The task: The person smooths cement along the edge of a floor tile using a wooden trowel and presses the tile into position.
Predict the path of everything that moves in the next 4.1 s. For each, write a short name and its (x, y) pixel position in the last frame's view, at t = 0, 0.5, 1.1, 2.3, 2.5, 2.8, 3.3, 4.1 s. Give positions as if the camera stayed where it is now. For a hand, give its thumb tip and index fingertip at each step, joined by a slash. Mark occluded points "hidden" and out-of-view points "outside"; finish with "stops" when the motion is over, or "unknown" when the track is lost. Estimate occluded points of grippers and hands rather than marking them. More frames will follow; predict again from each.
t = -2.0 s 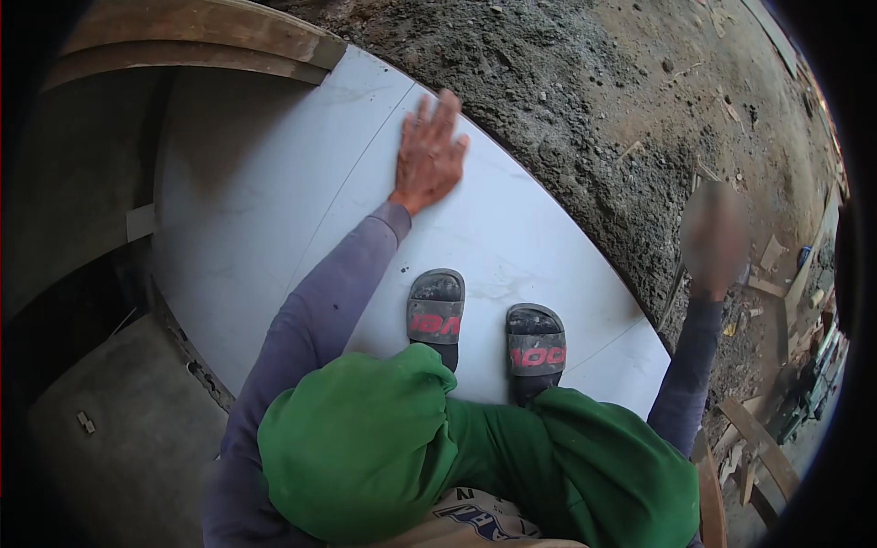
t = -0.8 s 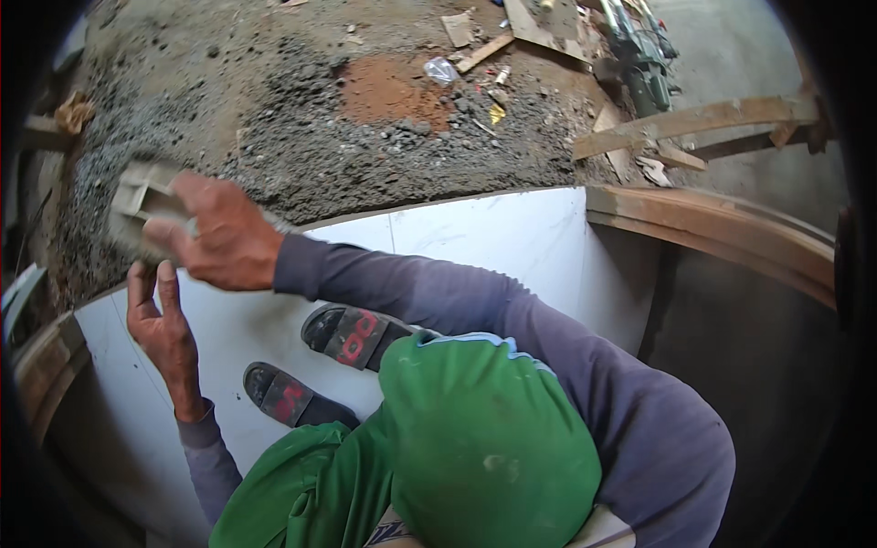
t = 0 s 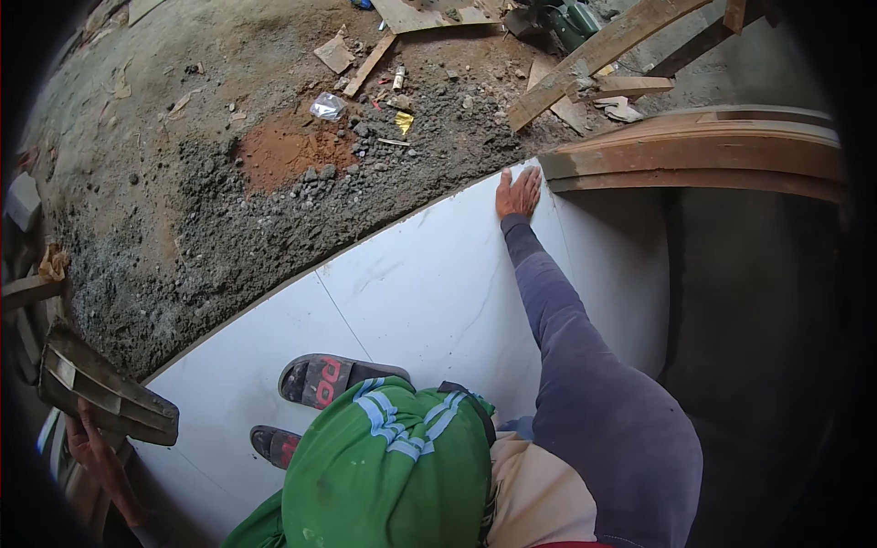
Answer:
cement-covered flat trowel with handle: (104, 392) (126, 411) (115, 430) (311, 99) (334, 111) (319, 156) (332, 257) (348, 253)
left hand: (81, 406)/(76, 389) (97, 418)/(95, 403) (95, 446)/(93, 433) (303, 498)/(317, 506) (300, 509)/(304, 525) (223, 463)/(232, 465) (217, 462)/(225, 457) (231, 475)/(237, 470)
right hand: (505, 172)/(533, 168) (380, 210)/(409, 175) (183, 383)/(178, 363) (265, 131)/(263, 113) (289, 143)/(281, 126) (279, 144)/(284, 125) (284, 251)/(303, 251) (308, 252)/(329, 240)

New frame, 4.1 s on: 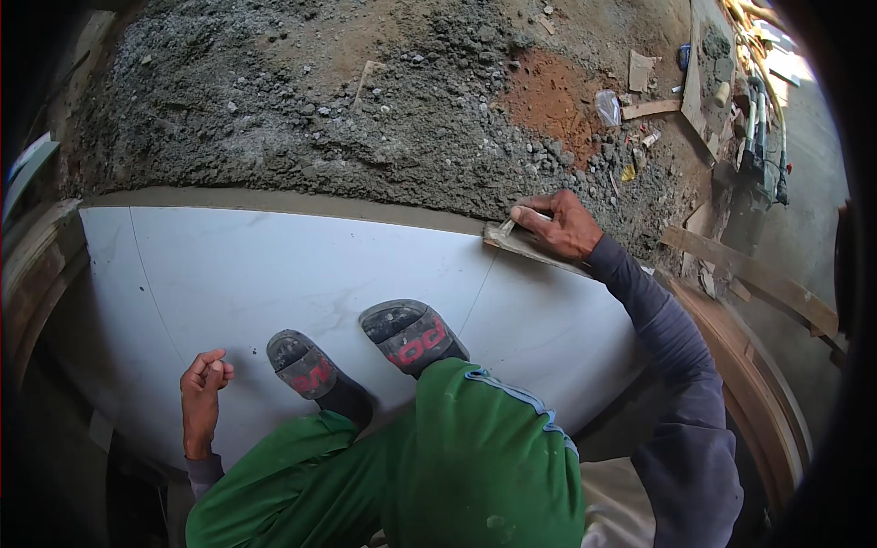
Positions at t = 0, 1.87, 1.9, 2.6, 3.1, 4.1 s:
cement-covered flat trowel with handle: (537, 248) (542, 250) (542, 250) (529, 252) (496, 251) (541, 231)
right hand: (510, 216)/(516, 211) (512, 215)/(519, 215) (515, 214)/(519, 214) (501, 214)/(510, 212) (479, 213)/(488, 206) (520, 189)/(520, 191)

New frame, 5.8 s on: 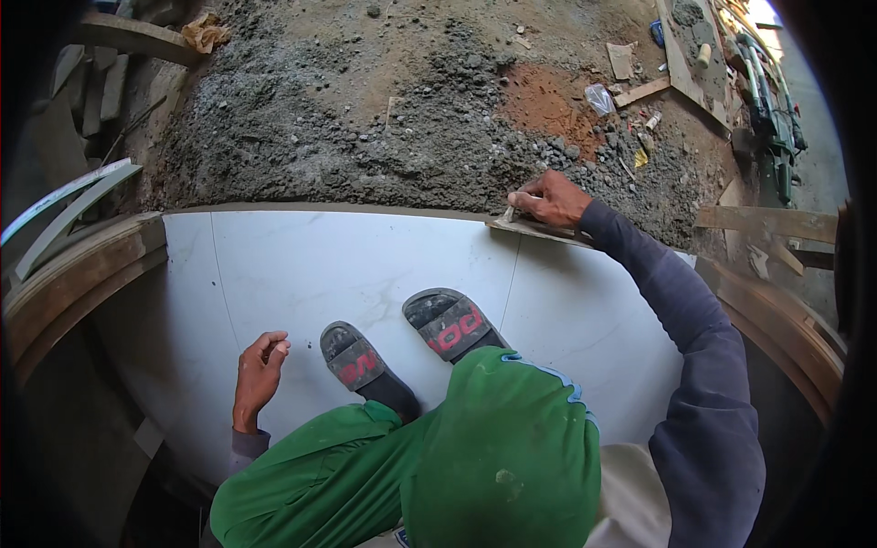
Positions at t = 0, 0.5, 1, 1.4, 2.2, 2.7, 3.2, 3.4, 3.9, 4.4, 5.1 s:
cement-covered flat trowel with handle: (543, 232) (518, 227) (496, 222) (526, 225) (399, 200) (413, 207) (522, 159) (574, 181) (570, 349) (592, 345) (584, 306)
left hand: (284, 344)/(287, 336) (291, 346)/(293, 337) (299, 353)/(300, 343) (296, 364)/(297, 356) (311, 401)/(314, 394) (306, 400)/(309, 393) (313, 410)/(317, 401) (307, 404)/(310, 396) (306, 376)/(311, 367) (300, 369)/(305, 361) (302, 361)/(308, 352)
right hand: (508, 199)/(516, 202) (479, 194)/(490, 201) (454, 190)/(463, 194) (484, 191)/(498, 198) (355, 173)/(384, 179) (363, 180)/(390, 185) (472, 103)/(490, 124) (538, 119)/(543, 142) (552, 309)/(551, 326) (578, 302)/(572, 313) (571, 273)/(564, 276)

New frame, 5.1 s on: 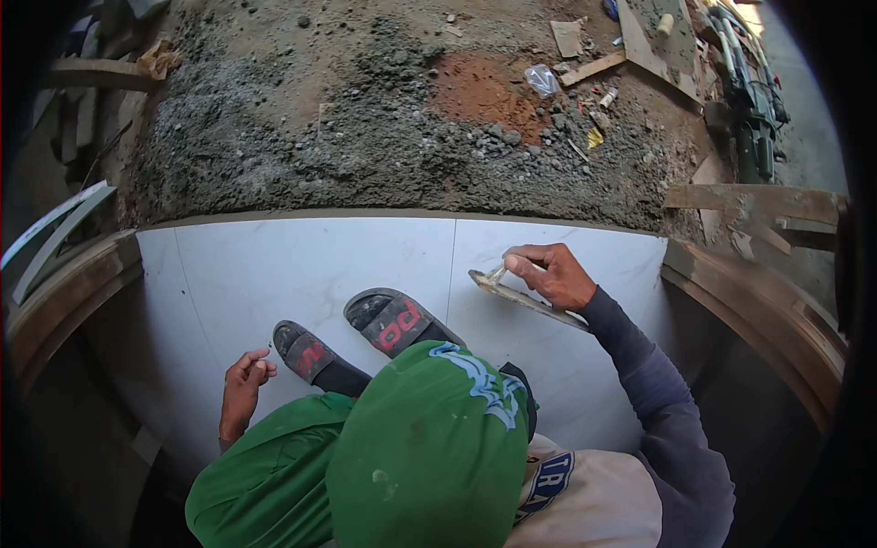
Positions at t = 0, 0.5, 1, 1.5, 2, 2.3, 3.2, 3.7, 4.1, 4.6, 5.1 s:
cement-covered flat trowel with handle: (528, 299) (494, 224) (465, 225) (490, 233) (513, 247) (466, 246) (467, 252) (457, 254) (440, 251) (441, 254) (395, 256)
left hand: (262, 361)/(269, 352) (267, 372)/(274, 364) (264, 368)/(272, 361) (262, 369)/(270, 363) (236, 355)/(244, 348) (201, 275)/(200, 262) (198, 241)/(189, 230) stops
right hand: (508, 265)/(507, 268) (454, 197)/(472, 199) (433, 195)/(454, 196) (434, 195)/(466, 199) (464, 200)/(493, 204) (419, 192)/(433, 196) (418, 205)/(437, 207) (415, 207)/(433, 207) (397, 203)/(416, 205) (387, 206)/(409, 205) (357, 206)/(380, 203)

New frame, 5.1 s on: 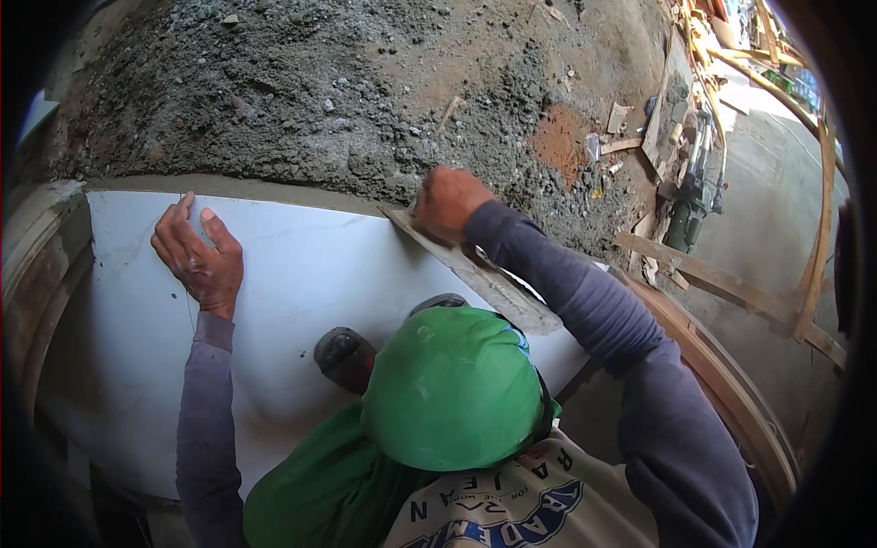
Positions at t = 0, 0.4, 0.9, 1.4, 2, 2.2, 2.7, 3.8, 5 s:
cement-covered flat trowel with handle: (470, 269) (525, 268) (523, 266) (536, 265) (576, 269) (540, 264) (555, 268) (577, 256) (589, 267)
left hand: (204, 212)/(188, 195) (202, 211)/(187, 195) (198, 211)/(183, 194) (195, 211)/(179, 193) (171, 282)/(151, 258) (200, 315)/(181, 290) (217, 362)/(206, 347) (232, 362)/(224, 351) (219, 366)/(206, 351)
right hand: (435, 209)/(448, 208) (482, 221)/(495, 220) (487, 216)/(489, 213) (511, 219)/(510, 215) (549, 229)/(547, 227) (524, 222)/(519, 219) (533, 227)/(531, 225) (564, 218)/(563, 218) (577, 235)/(575, 232)

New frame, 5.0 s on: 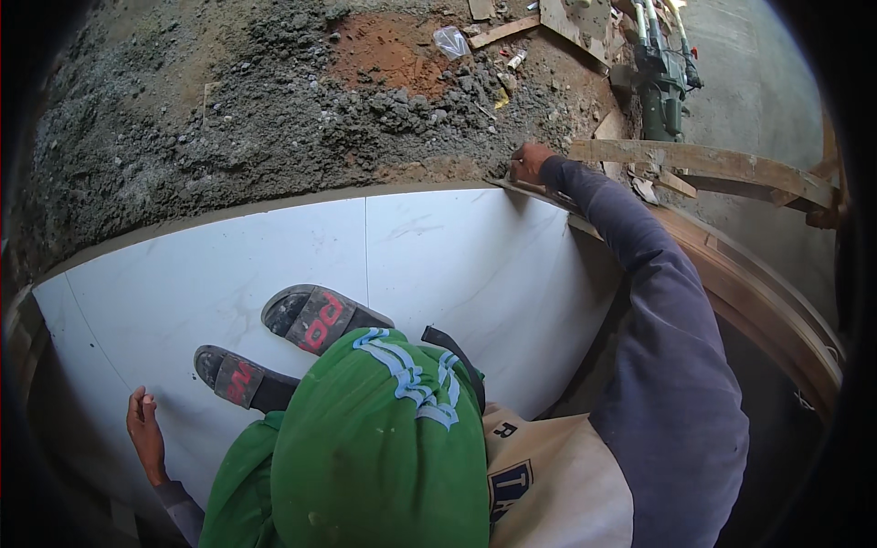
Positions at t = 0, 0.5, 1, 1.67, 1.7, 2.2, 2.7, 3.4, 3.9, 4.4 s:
cement-covered flat trowel with handle: (545, 197) (571, 196) (579, 170) (556, 195) (563, 195) (460, 92) (386, 158) (297, 218) (275, 226) (221, 239)
left hand: (145, 397)/(142, 387) (142, 393)/(139, 384) (148, 391)/(144, 379) (166, 402)/(164, 390) (168, 399)/(165, 386) (173, 396)/(168, 384) (153, 379)/(144, 364) (78, 298)/(61, 296) stops
right hand: (515, 163)/(514, 161) (549, 167)/(549, 168) (562, 145)/(559, 144) (539, 161)/(538, 162) (542, 161)/(540, 161) (421, 33)/(419, 22) (301, 114)/(308, 128) (227, 184)/(244, 183) (208, 196)/(230, 187) (170, 206)/(190, 194)

